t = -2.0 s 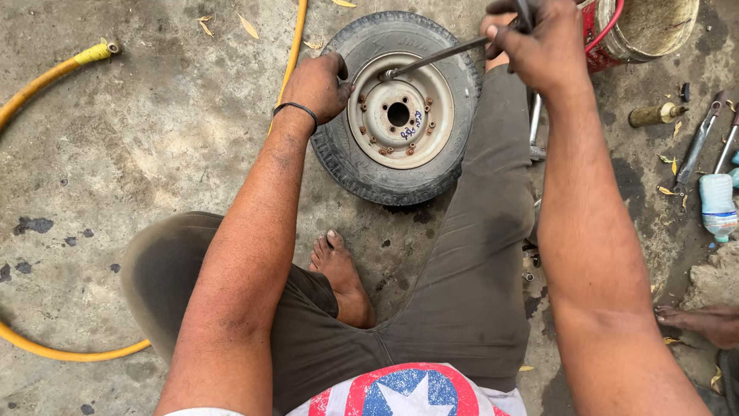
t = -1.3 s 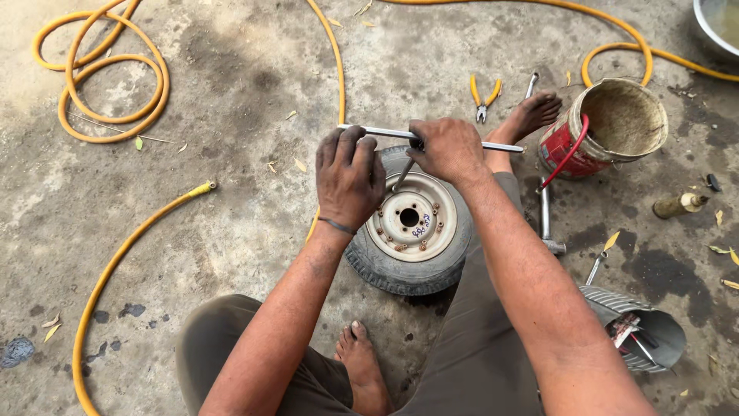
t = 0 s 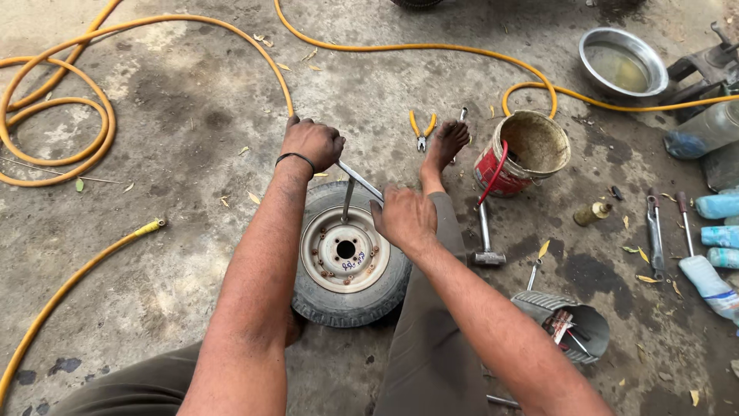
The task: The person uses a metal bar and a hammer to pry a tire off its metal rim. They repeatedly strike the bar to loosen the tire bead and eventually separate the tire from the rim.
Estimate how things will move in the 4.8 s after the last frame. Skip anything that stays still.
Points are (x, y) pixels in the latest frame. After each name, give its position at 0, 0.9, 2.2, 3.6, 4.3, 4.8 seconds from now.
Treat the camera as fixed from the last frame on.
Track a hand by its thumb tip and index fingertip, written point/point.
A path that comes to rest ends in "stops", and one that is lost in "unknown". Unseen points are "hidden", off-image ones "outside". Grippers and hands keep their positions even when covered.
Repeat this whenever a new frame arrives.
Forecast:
T-handle socket wrench: (351, 188) (366, 187) (363, 190) (372, 168) (344, 169) (374, 177)
left hand: (338, 135)/(329, 144) (369, 186)/(365, 197) (355, 201)/(344, 208) (358, 167)/(349, 170) (355, 115)/(341, 125) (364, 175)/(347, 185)
right hand: (372, 205)/(393, 200) (402, 130)/(412, 109) (401, 166)/(397, 129) (420, 137)/(434, 107) (336, 185)/(339, 166) (432, 135)/(424, 114)

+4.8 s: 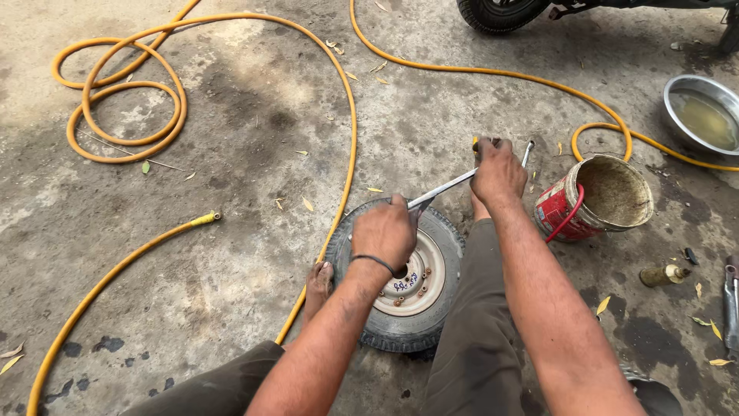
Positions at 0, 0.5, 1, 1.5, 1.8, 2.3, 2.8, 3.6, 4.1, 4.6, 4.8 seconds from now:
T-handle socket wrench: (420, 208) (398, 217) (418, 207) (410, 213) (399, 219) (405, 218) (405, 225) (427, 191) (450, 213) (408, 199) (405, 193)
left hand: (414, 207)/(394, 213) (403, 236)/(385, 221) (413, 140)/(404, 145) (373, 231)/(365, 219) (406, 232)/(385, 232) (393, 173)/(373, 187) (404, 259)/(391, 237) (429, 199)/(417, 199) (448, 175)/(440, 163) (412, 191)/(385, 178) (410, 199)/(391, 191)
right hand: (484, 172)/(478, 150) (409, 178)/(438, 151) (439, 245)/(446, 216) (447, 171)/(486, 165) (408, 175)/(422, 147) (397, 253)/(420, 209) (401, 196)/(450, 157) (388, 208)/(403, 183) (422, 208)/(411, 191) (427, 154)/(429, 140) (431, 157)/(458, 137)

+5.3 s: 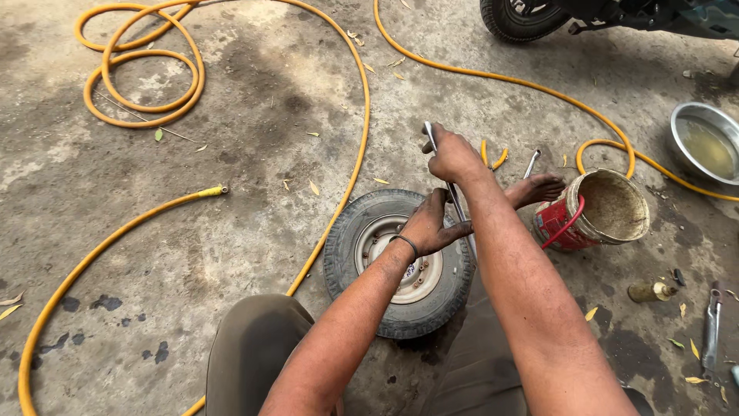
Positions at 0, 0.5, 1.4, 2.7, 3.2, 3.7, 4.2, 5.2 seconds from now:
T-handle socket wrench: (453, 195) (463, 193) (469, 234) (673, 380) (547, 380) hidden hidden hidden
yellow air hose: (367, 110) (367, 110) (367, 110) (367, 110) (367, 110) (319, 251) (303, 240) (87, 291)
left hand: (461, 219)/(439, 189) (478, 195)/(468, 202) (461, 236)/(460, 232) (523, 301)/(517, 304) (460, 232)/(460, 231) (299, 266)/(292, 255) (282, 277)/(269, 276) (293, 198)/(282, 208)
right hand: (431, 158)/(427, 127) (489, 162)/(501, 173) (486, 235)/(493, 246) (620, 334)/(597, 342) outside (524, 295)/(523, 297) (416, 273)/(416, 273) (464, 260)/(463, 274)

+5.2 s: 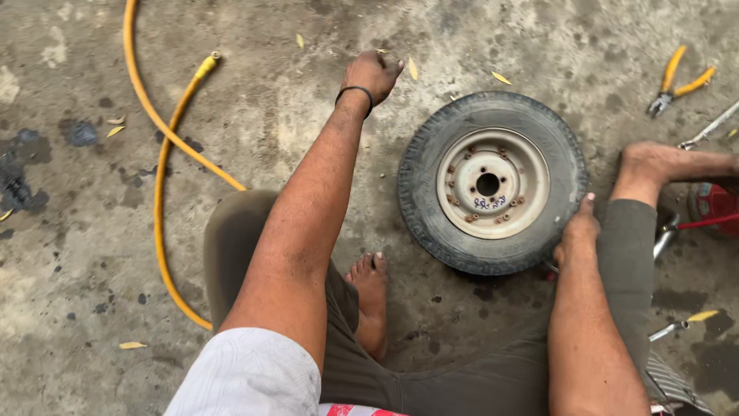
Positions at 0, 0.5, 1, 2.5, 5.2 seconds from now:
small wheel with tire and metal rim: (491, 184) (488, 187) (502, 132) (386, 73) (412, 30)
bunch of rusty nuts: (497, 218) (497, 218) hidden (486, 132) (601, 218)
left hand: (398, 69)/(382, 80) (429, 99)/(413, 127) (439, 43)/(432, 33) (362, 16)/outside (424, 42)/(373, 10)
right hand: (589, 201)/(576, 215) (597, 214)/(572, 219) (632, 159)/(623, 153) (462, 120)/(486, 100) (544, 136)/(548, 143)

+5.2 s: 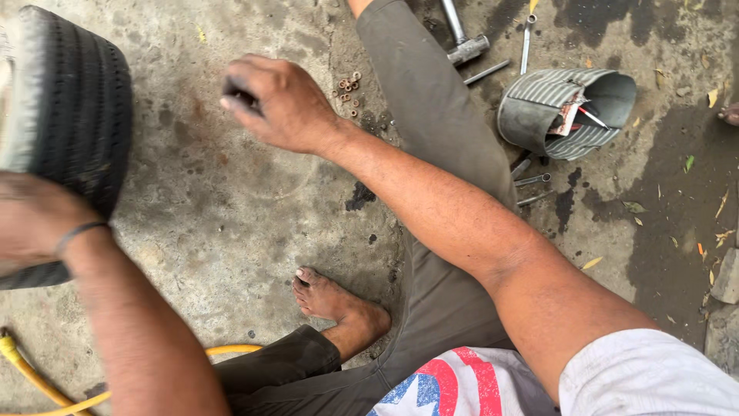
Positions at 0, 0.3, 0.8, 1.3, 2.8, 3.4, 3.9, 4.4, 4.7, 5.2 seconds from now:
small wheel with tire and metal rim: (52, 139) (129, 158) (144, 161) (134, 148) stops
metal pry bar: (521, 165) (521, 165) (521, 165) (536, 151) (336, 218) (286, 208) (258, 208) (211, 163) (234, 176) (237, 166)
steel hammer: (458, 31) (458, 31) (458, 31) (458, 31) (458, 31) (478, 27) hidden (506, 203) (389, 221) (382, 242)
left hand: (55, 150)/outside (288, 192)/(222, 177) (282, 194)/(213, 175) (260, 203)/(202, 171) (328, 156)/(334, 172) (293, 154)/(298, 169) (245, 121)/(251, 139) (242, 107)/(243, 128) (312, 132)/(300, 136) (272, 100)/(270, 126)
right hand: (231, 96)/(245, 94) (348, 73)/(359, 69) (445, 197)/(451, 191) (517, 153)/(523, 145) (475, 102)/(490, 60) (469, 81)/(479, 64) unknown

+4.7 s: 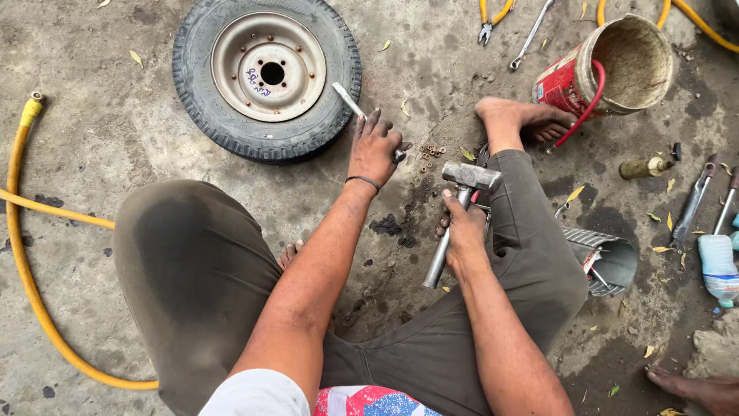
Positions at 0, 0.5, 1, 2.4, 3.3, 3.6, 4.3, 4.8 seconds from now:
metal pry bar: (367, 120) (368, 120) (351, 120) (322, 132) (394, 40) (383, 74) (372, 124) (338, 131)
steel hammer: (458, 206) (493, 174) (466, 150) (413, 155) (516, 124) (537, 139) (543, 138) (480, 161)
left hand: (411, 140)/(400, 138) (399, 105)/(382, 120) (386, 136)/(369, 136) (353, 135)/(355, 135) (392, 96)/(352, 49) (417, 71)/(399, 54) (396, 137)/(395, 138) (371, 148)/(372, 150)
right hand: (445, 192)/(448, 200) (463, 166)/(462, 175) (433, 145)/(441, 155) (385, 154)/(391, 162) (460, 145)/(460, 153) (490, 152)/(488, 161) (491, 146)/(488, 156) (436, 166)/(435, 175)

